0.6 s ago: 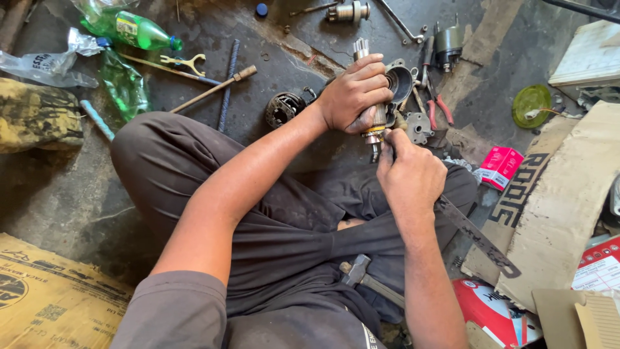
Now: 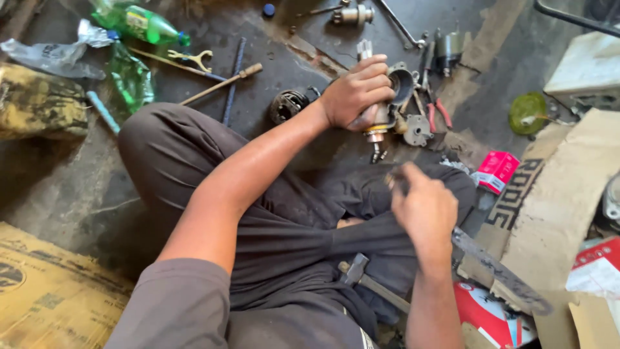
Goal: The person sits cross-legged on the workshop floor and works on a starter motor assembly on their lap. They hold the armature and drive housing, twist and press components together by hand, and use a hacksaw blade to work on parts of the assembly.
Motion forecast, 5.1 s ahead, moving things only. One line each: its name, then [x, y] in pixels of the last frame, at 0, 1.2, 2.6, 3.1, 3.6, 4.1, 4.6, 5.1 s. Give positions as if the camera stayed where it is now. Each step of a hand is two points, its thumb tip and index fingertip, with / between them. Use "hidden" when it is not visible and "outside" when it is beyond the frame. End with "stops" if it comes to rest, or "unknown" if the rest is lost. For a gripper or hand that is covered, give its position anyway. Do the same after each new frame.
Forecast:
hacksaw blade: [473, 248] [451, 221] [471, 220] [444, 231] [445, 220] [454, 218] [455, 217] [461, 244]
left hand: [377, 111]/[389, 94] [376, 113]/[390, 95] [375, 110]/[390, 95] [380, 107]/[382, 97] [386, 112]/[380, 103] [387, 112]/[381, 104] [388, 112]/[382, 103] [380, 107]/[381, 98]
right hand: [391, 182]/[398, 174] [387, 146]/[393, 137] [378, 184]/[381, 183] [395, 151]/[408, 137] [386, 148]/[396, 143] [385, 148]/[396, 143] [381, 149]/[391, 149] [394, 176]/[402, 174]

